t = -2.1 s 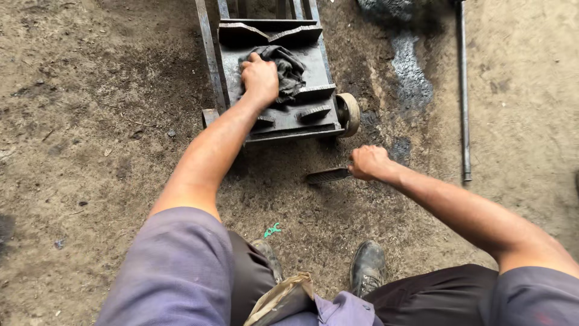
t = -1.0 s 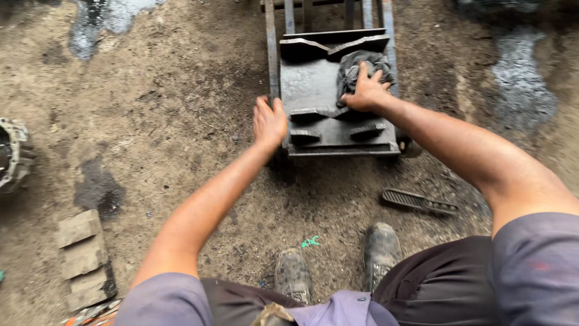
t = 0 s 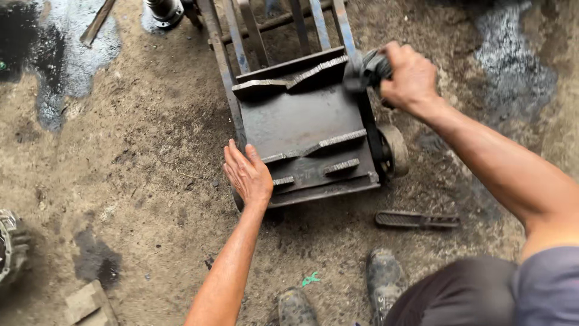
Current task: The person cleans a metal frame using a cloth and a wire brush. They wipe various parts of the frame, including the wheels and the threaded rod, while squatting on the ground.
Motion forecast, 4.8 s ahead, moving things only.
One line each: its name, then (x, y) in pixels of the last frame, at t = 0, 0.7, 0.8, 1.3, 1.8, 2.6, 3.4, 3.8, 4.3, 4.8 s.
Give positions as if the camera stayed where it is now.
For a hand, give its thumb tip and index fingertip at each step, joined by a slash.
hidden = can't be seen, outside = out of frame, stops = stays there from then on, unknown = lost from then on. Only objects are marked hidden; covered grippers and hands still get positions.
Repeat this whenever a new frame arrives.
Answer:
dark grey cloth: (366, 72) (297, 86) (297, 91) (298, 86) (291, 96) (327, 90) (322, 69) (310, 95) (413, 80) (320, 127)
left hand: (249, 145)/(229, 139) (265, 142)/(236, 135) (265, 142)/(238, 135) (268, 145)/(242, 138) stops
right hand: (384, 74)/(388, 54) (300, 90)/(305, 51) (287, 96)/(294, 63) (288, 64)/(273, 50) (249, 81)/(242, 86) (328, 66)/(345, 70) (296, 60)/(298, 40) (305, 92)/(300, 84) (415, 48)/(414, 46) (314, 134)/(304, 99)

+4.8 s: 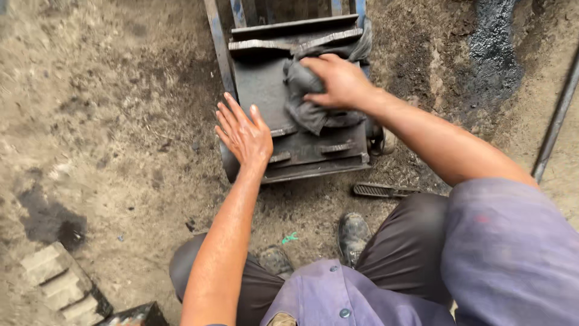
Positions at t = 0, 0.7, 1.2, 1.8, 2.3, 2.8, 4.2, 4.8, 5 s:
dark grey cloth: (317, 94) (323, 91) (373, 145) (287, 139) (329, 122) (436, 106) (299, 158) (306, 153) (311, 156)
left hand: (252, 107)/(225, 95) (183, 118)/(182, 106) (187, 120)/(204, 120) (186, 121)/(199, 107) (186, 130)/(202, 120) (197, 124)/(212, 116) (237, 127)/(244, 118) (217, 137)/(221, 125) (223, 135)/(226, 125)
right hand: (309, 100)/(302, 60) (270, 134)/(263, 103) (348, 139)/(350, 110) (272, 140)/(265, 125) (342, 118)/(329, 105) (483, 106)/(485, 93) (283, 143)/(277, 112) (302, 147)/(282, 143) (305, 149)/(289, 142)

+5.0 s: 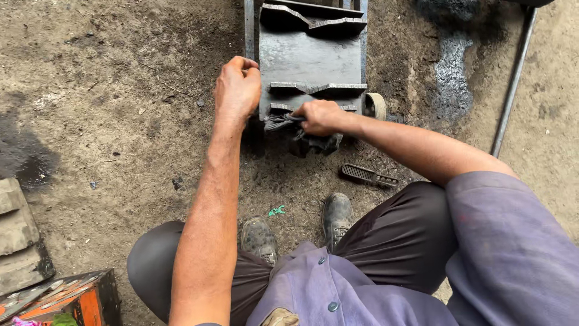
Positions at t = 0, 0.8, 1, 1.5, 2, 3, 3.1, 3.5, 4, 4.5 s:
dark grey cloth: (309, 136) (315, 131) (369, 145) (321, 101) (411, 141) (319, 155) (333, 166) (325, 165) stops
wire brush: (369, 176) (369, 176) (369, 176) (369, 176) (369, 176) (369, 176) (369, 176) (369, 176) (368, 174) (405, 136)
left hand: (252, 72)/(253, 69) (274, 106)/(263, 112) (271, 101)/(261, 107) (279, 106)/(271, 90) (286, 118)/(269, 94) (271, 112)/(270, 106) (271, 112)/(268, 104) (270, 112)/(268, 102) (278, 108)/(274, 87) (334, 157)/(346, 137)
right hand: (309, 122)/(293, 117) (321, 126)/(318, 122) (392, 134)/(396, 133) (315, 109)/(295, 94) (414, 127)/(403, 114) (327, 156)/(307, 143) (337, 158)/(319, 148) (388, 168)/(385, 161) (378, 192)/(385, 181) (405, 147)/(403, 152)

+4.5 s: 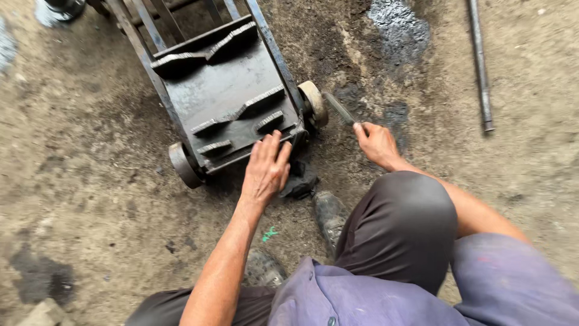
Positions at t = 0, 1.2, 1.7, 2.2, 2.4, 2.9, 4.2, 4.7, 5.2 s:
wire brush: (344, 112) (292, 34) (325, 139) (304, 102) (320, 75) (246, 44) (110, 75) (167, 145) (160, 125)
left hand: (286, 165)/(286, 142) (234, 125)/(205, 113) (233, 123)/(206, 112) (229, 119)/(203, 108) (250, 109)/(238, 110) (257, 67)/(261, 77) (132, 91)/(111, 72) (167, 164)/(170, 154) (153, 141)/(165, 127)
right hand: (359, 118)/(363, 122) (300, 47)/(299, 38) (333, 143)/(333, 140) (312, 107)/(312, 98) (336, 92)/(334, 72) (268, 95)/(278, 40) (223, 127)/(221, 93) (229, 131)/(228, 106) (231, 131)/(231, 107)

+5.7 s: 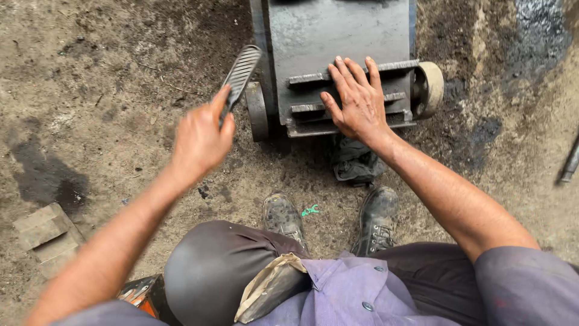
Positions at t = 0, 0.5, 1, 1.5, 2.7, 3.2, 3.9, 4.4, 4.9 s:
wire brush: (239, 78) (274, 161) (278, 106) (278, 103) (217, 29) outside (248, 40) (236, 19) outside
left hand: (227, 115)/(225, 83) (276, 195)/(265, 183) (284, 125)/(294, 135) (285, 131)/(295, 142) (221, 53)/(232, 61) outside (257, 56)/(251, 63) (241, 38)/(237, 40) unknown
right hand: (324, 94)/(334, 65) (324, 93)/(332, 64) (327, 93)/(335, 65) (328, 91)/(334, 64) (336, 86)/(340, 61) (336, 90)/(336, 65) (333, 93)/(336, 65) (330, 95)/(334, 66) (331, 100)/(333, 70)

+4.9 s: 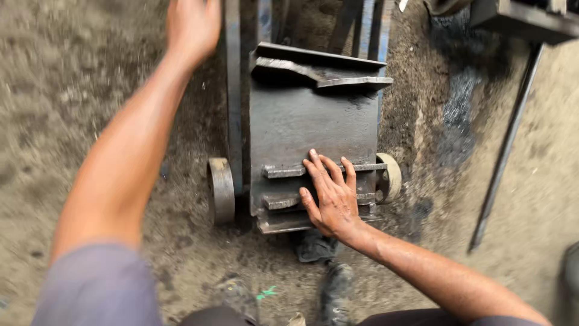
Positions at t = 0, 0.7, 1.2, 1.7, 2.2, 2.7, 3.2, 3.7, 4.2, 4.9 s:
wire brush: (219, 52) outside outside outside (280, 15) (355, 97) (445, 96) (457, 106) (455, 103) (451, 104)
right hand: (303, 190)/(308, 160) (298, 192)/(306, 160) (297, 193)/(306, 161) (295, 191)/(305, 158) (290, 175)/(302, 140) (354, 105)/(327, 113) (438, 114)/(422, 106) (446, 124)/(439, 118) (443, 124)/(438, 115) (440, 125)/(435, 115)

